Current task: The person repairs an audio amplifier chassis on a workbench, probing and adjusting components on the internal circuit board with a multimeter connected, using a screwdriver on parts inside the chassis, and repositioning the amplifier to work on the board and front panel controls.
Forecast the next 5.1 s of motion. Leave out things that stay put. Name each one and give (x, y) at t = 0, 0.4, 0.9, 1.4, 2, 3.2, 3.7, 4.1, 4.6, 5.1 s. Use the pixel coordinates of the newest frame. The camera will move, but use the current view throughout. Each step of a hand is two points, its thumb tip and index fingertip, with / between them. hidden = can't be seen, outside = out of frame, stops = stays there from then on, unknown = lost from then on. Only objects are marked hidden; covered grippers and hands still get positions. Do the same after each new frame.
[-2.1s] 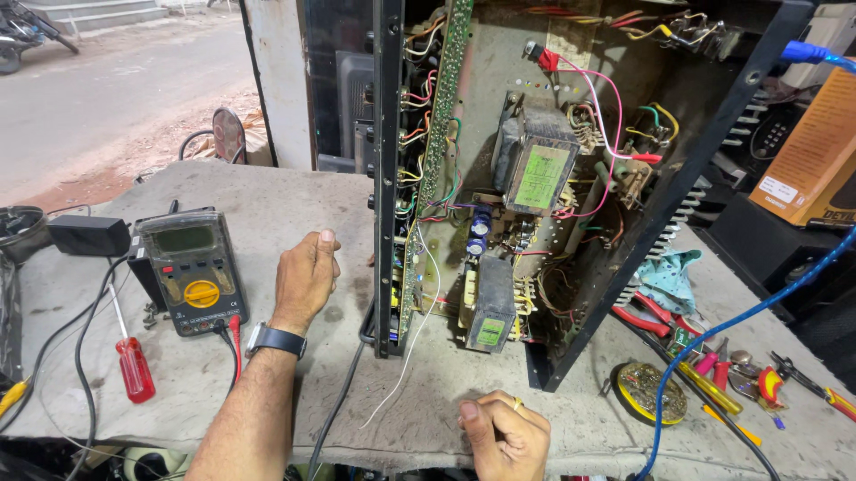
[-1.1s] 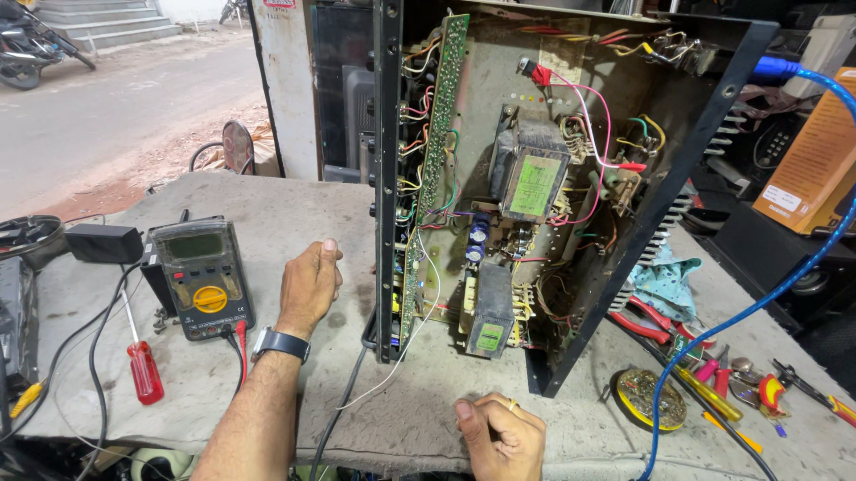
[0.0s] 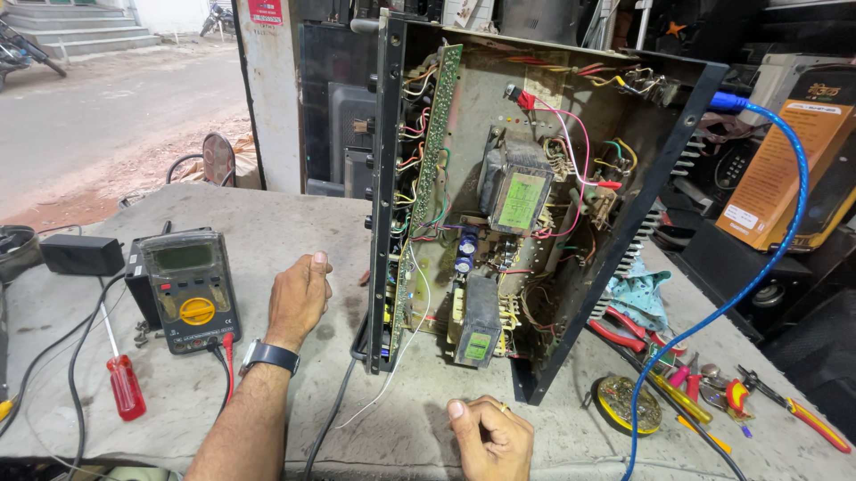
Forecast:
thin white wire: (409, 342) (409, 342) (409, 342) (409, 342) (409, 342) (409, 342) (409, 342) (432, 318) (426, 270) (417, 266)
right hand: (455, 404)/(459, 426) (459, 405)/(461, 427) (461, 406)/(462, 428) (458, 409)/(461, 431) (455, 411)/(459, 432) (437, 425)/(440, 440) (389, 430)/(388, 399) (346, 398)/(348, 384) (459, 223)/(471, 198) (437, 216)/(444, 203)

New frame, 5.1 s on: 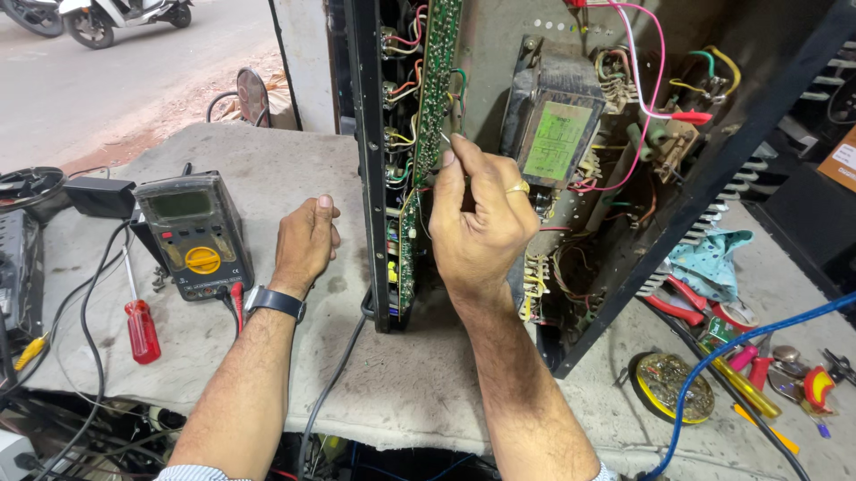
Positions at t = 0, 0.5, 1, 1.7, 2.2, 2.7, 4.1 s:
left hand: (326, 195)/(337, 219) (326, 194)/(337, 219) (325, 193)/(336, 217) (326, 192)/(337, 215) (326, 194)/(336, 216) (325, 194)/(336, 217) (385, 131)/(390, 115)

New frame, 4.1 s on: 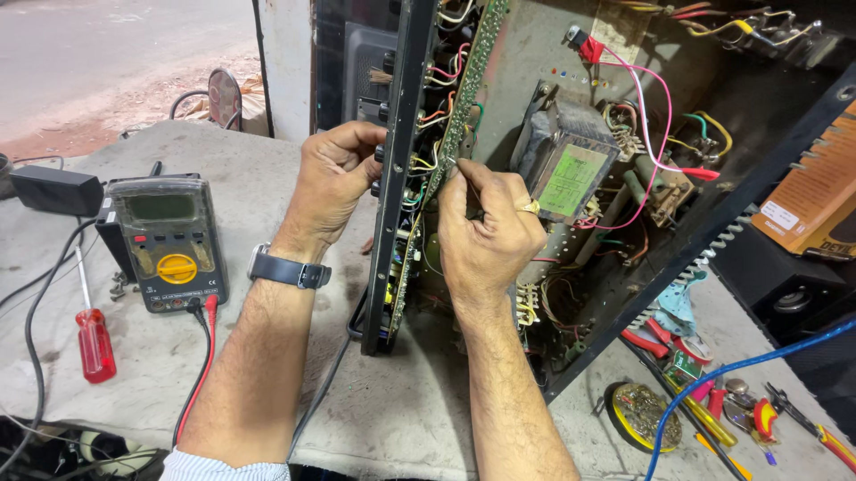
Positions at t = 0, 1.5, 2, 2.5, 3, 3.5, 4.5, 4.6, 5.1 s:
left hand: (392, 154)/(397, 139) (380, 134)/(374, 172) (377, 138)/(382, 172) (379, 141)/(381, 174) (371, 138)/(370, 178) (372, 138)/(373, 174) (379, 171)/(376, 155) (381, 168)/(373, 151) (372, 169)/(372, 139)

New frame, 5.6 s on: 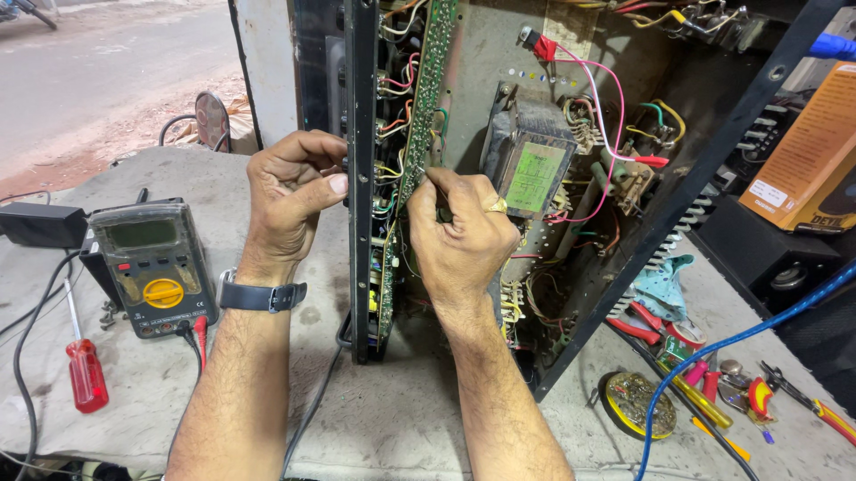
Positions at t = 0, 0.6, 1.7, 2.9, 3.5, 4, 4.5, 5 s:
left hand: (345, 181)/(345, 153) (343, 176)/(344, 153) (336, 157)/(348, 156) (339, 157)/(352, 171) (339, 161)/(353, 174) (337, 159)/(349, 177) (334, 157)/(347, 179) (340, 166)/(346, 160)

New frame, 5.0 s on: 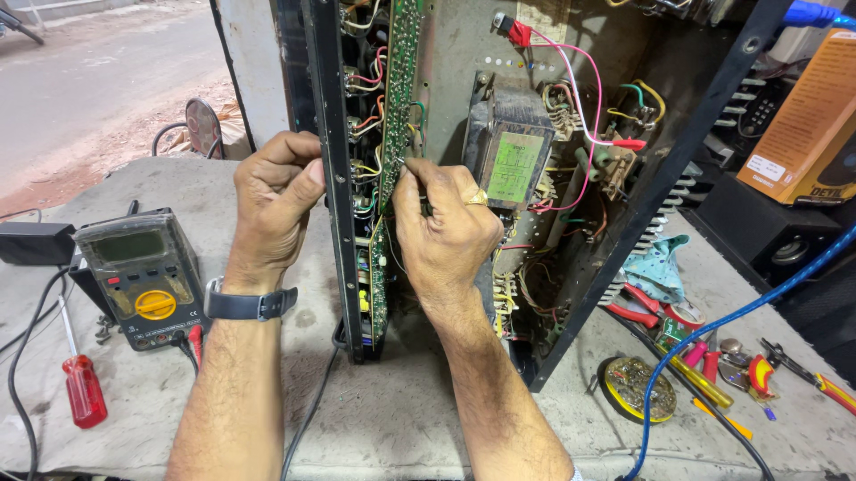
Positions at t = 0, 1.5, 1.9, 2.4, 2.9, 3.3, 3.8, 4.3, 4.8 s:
thin white wire: (389, 249) (393, 268) (394, 268) (387, 275) (431, 263) (413, 272) (408, 268) (402, 265) (396, 261)
left hand: (323, 166)/(330, 159) (342, 207)/(343, 183) (344, 202)/(343, 185) (340, 186)/(337, 194) (148, 470)/(191, 469) (257, 339)/(262, 352) (368, 257)/(369, 228) (373, 224)/(372, 253) (374, 233)/(376, 257)
right hand: (409, 173)/(412, 159) (416, 169)/(419, 158) (416, 168)/(419, 157) (422, 161)/(420, 155) (455, 151)/(479, 179) (438, 140)/(433, 138) (444, 142)/(444, 142) (436, 149)/(436, 144) (421, 164)/(424, 154)

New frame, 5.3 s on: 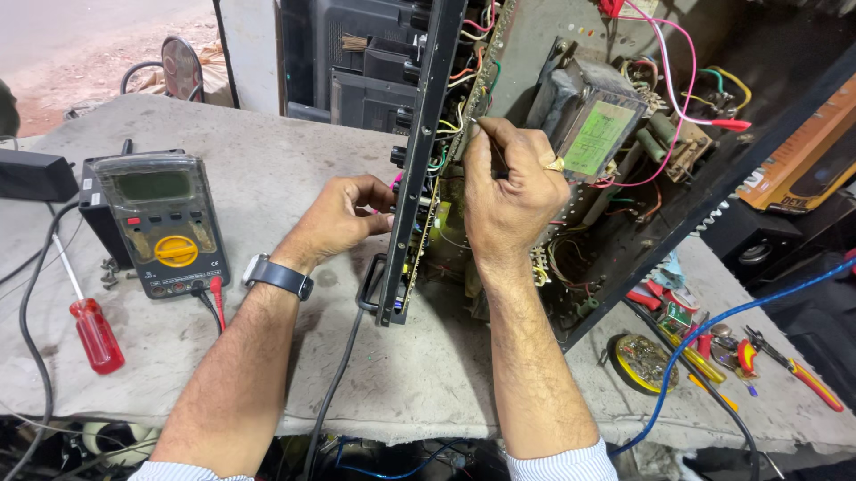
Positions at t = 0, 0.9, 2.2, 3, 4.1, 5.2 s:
thin white wire: (443, 237) (442, 232) (437, 218) (434, 220) (434, 220) (439, 210)
left hand: (393, 224)/(399, 202) (396, 160)/(405, 164) (389, 159)/(396, 168) (394, 161)/(403, 170) (402, 161)/(406, 167) (398, 165)/(399, 156)

